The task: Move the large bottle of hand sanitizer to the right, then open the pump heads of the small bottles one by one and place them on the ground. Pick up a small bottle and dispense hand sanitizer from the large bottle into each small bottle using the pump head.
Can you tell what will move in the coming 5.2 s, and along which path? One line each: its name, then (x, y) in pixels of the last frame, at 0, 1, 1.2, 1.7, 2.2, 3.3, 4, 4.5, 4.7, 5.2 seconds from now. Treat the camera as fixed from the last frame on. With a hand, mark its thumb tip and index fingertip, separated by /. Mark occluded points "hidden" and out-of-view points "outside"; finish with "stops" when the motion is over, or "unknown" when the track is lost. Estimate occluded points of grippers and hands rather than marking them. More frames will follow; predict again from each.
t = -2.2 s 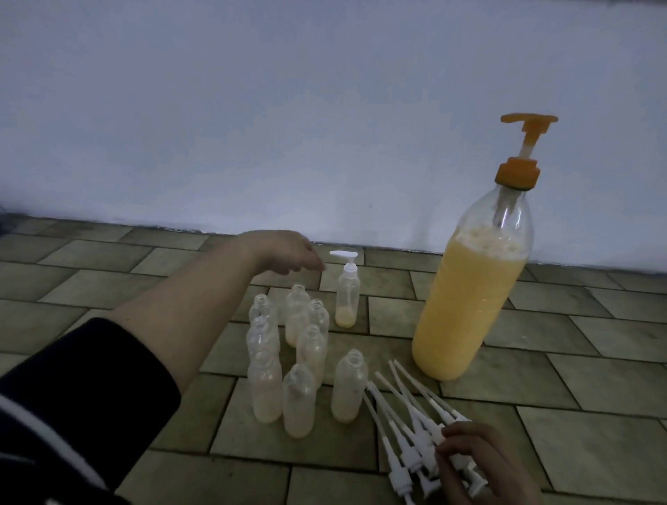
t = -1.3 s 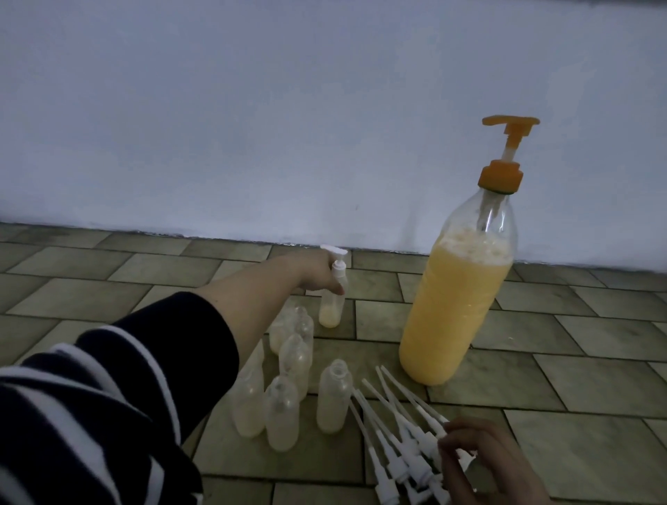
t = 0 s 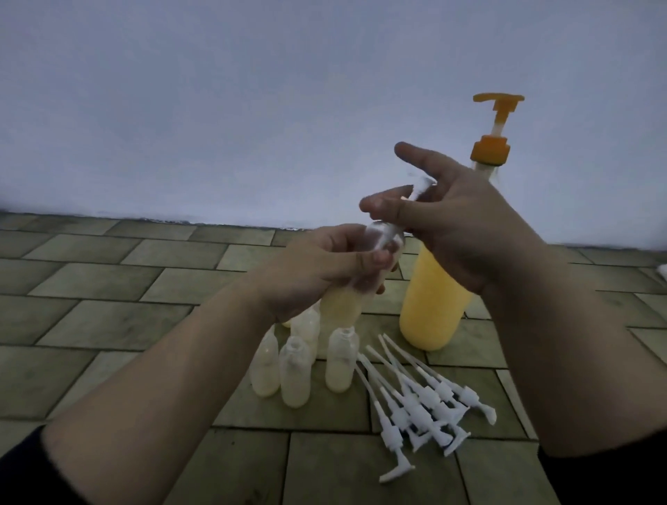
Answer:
small clear plastic bottle: (356, 273) (352, 288) (347, 301) stops
white pump head with tube: (406, 203) (447, 391) (423, 395) (394, 361) stops
small clear plastic bottle: (295, 373) (295, 373) (295, 373) (295, 373) (295, 373) (319, 265) (425, 149) (451, 129) (448, 131) (436, 130)
large sanitizer bottle with orange pump: (443, 276) (443, 276) (443, 276) (443, 276) (443, 276) (443, 276) (443, 276) (466, 244) stops
left hand: (383, 256)/(396, 252) (367, 283)/(361, 257) (354, 296)/(356, 270) (297, 263)/(289, 264) (321, 357)/(293, 320) (347, 257)/(328, 223) (443, 150)/(429, 122) (463, 139)/(452, 91) (461, 146)/(447, 93) (451, 141)/(439, 84)
right hand: (371, 210)/(393, 150) (432, 404)/(439, 381) (421, 417)/(416, 391) (471, 397)/(452, 374) (502, 287)/(493, 264) (510, 33)/(477, 76) (485, 61)/(449, 98) (509, 113)/(504, 82) (499, 115)/(498, 85) (470, 122)/(488, 93)

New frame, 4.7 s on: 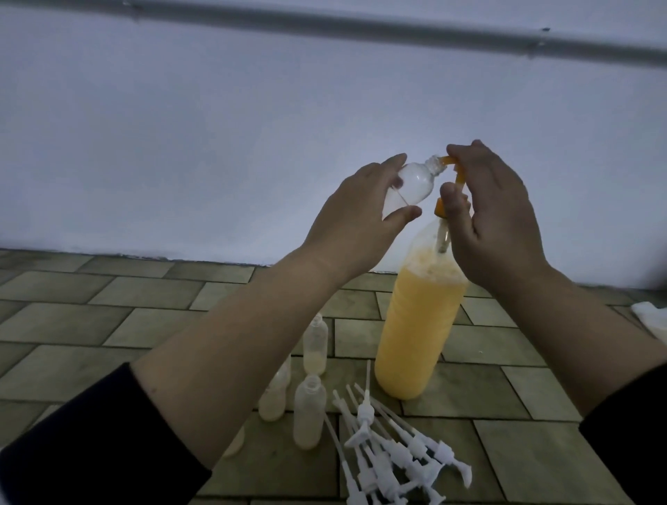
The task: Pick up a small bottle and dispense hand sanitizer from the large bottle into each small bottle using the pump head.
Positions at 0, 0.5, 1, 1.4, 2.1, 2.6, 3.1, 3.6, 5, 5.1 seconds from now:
left hand: (418, 202)/(405, 152) (408, 197)/(396, 144) (411, 199)/(403, 146) (413, 198)/(409, 147) (424, 197)/(419, 146) (420, 194)/(417, 140) (414, 195)/(410, 140) (413, 196)/(413, 142) (416, 195)/(414, 150) (414, 204)/(414, 157)
right hand: (450, 177)/(452, 146) (424, 182)/(443, 153) (461, 160)/(438, 163) (477, 155)/(434, 168) (501, 150)/(460, 157) (495, 156)/(453, 159) (468, 164)/(444, 162) (471, 164)/(448, 162) (474, 159)/(449, 172) (468, 171)/(447, 180)

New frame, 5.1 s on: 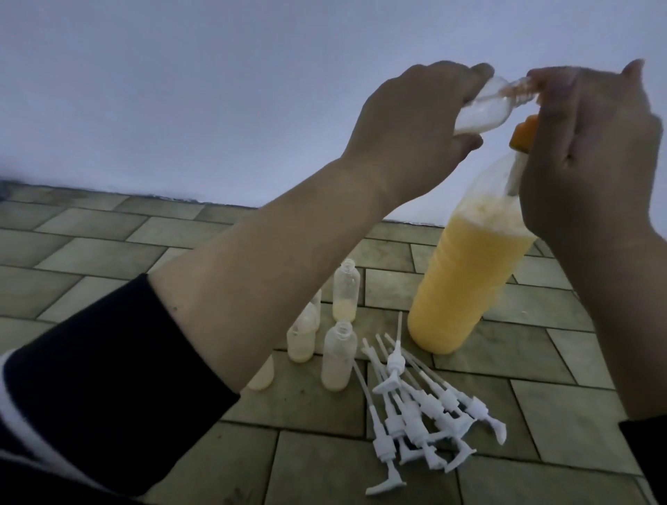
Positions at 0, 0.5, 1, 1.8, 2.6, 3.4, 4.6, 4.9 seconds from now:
small clear plastic bottle: (474, 110) (479, 111) (479, 115) (489, 92) (391, 173) (292, 387) stops
small clear plastic bottle: (262, 373) (262, 373) (262, 373) (262, 373) (262, 373) (262, 373) (228, 339) (362, 115)
left hand: (483, 126)/(488, 62) (487, 129)/(494, 63) (489, 132)/(497, 63) (494, 114)/(502, 54) (426, 167)/(396, 126) (317, 396)/(295, 353) (252, 342)/(235, 324) (377, 144)/(353, 98)
right hand: (574, 69)/(531, 93) (581, 80)/(539, 92) (582, 90)/(540, 95) (612, 34)/(554, 82) (590, 38)/(560, 45) (556, 72)/(560, 43) (556, 67)/(555, 48) (545, 76)/(553, 51)

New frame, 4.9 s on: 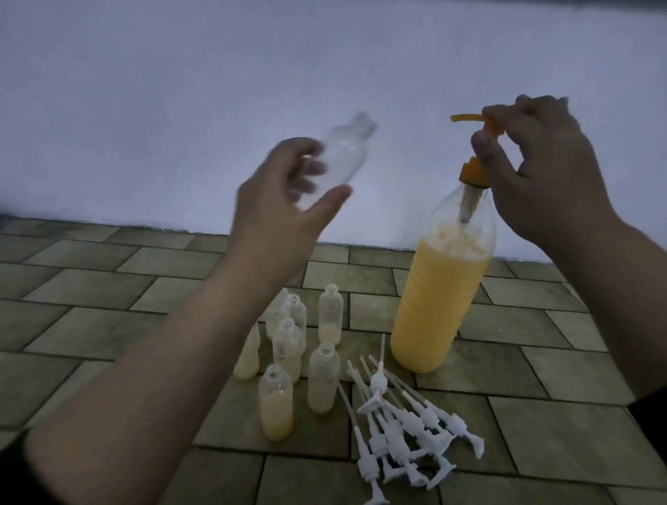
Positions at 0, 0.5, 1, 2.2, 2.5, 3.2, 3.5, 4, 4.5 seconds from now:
small clear plastic bottle: (331, 167) (418, 140) (424, 145) (436, 146) (438, 135) (431, 151) (441, 134) (435, 137) (442, 140)
left hand: (349, 185)/(328, 148) (422, 159)/(410, 123) (422, 164)/(420, 119) (435, 163)/(432, 126) (434, 153)/(432, 114) (426, 169)/(426, 136) (436, 152)/(438, 120) (431, 156)/(435, 123) (435, 160)/(440, 132)
right hand: (483, 131)/(491, 109) (474, 134)/(487, 105) (481, 138)/(483, 122) (516, 140)/(497, 134) (528, 114)/(495, 131) (514, 146)/(488, 137) (536, 110)/(504, 124) (523, 126)/(496, 131) (518, 142)/(502, 131)

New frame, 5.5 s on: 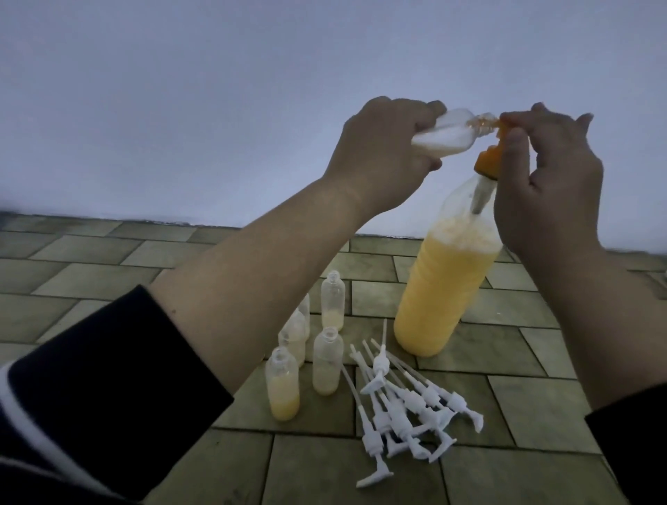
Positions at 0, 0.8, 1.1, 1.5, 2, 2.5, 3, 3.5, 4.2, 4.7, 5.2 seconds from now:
small clear plastic bottle: (442, 134) (446, 119) (441, 136) (417, 142) (210, 322) (237, 370) (253, 370) stops
small clear plastic bottle: (256, 345) (256, 345) (256, 345) (256, 345) (256, 345) (256, 345) (256, 345) (241, 324) (194, 228) (379, 140) (403, 122)
left hand: (436, 157)/(440, 131) (436, 139)/(440, 97) (435, 151)/(439, 118) (410, 163)/(403, 125) (236, 326)/(221, 296) (251, 383)/(237, 347) (209, 349)/(206, 339) (252, 342)/(244, 322) (214, 222)/(206, 211) (398, 160)/(376, 126) (417, 146)/(403, 107)
right hand: (523, 130)/(505, 117) (526, 98)/(510, 101) (518, 129)/(504, 118) (500, 111)/(506, 85) (472, 113)/(485, 91) (472, 130)/(488, 93) (471, 132)/(490, 93) (475, 130)/(490, 94) (493, 104)/(492, 83) (480, 118)/(482, 91) (475, 121)/(481, 93)

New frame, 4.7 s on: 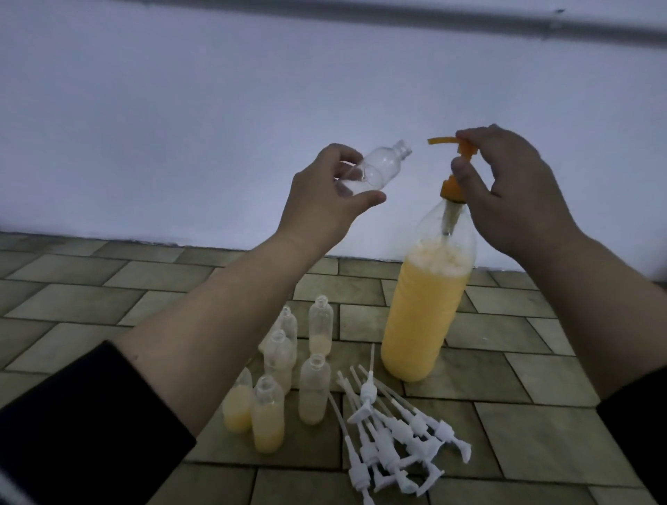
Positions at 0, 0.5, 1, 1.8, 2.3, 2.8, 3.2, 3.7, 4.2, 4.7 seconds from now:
small clear plastic bottle: (367, 175) (389, 158) (409, 171) (419, 157) (428, 163) (428, 170) (434, 166) (428, 171) (432, 175) (436, 173)
left hand: (385, 192)/(364, 161) (402, 180)/(389, 144) (413, 184)/(417, 142) (421, 167)/(418, 135) (429, 174)/(429, 138) (427, 180)/(425, 150) (432, 176)/(432, 145) (429, 183)/(431, 148) (429, 181)/(434, 148) (430, 182)/(431, 155)
right hand: (460, 157)/(462, 131) (456, 159)/(461, 133) (462, 179)/(463, 150) (482, 158)/(473, 145) (488, 165)/(478, 151) (485, 177)/(482, 160) (487, 177)/(488, 156) (482, 177)/(482, 162) (478, 185)/(484, 163) (495, 177)/(488, 160)

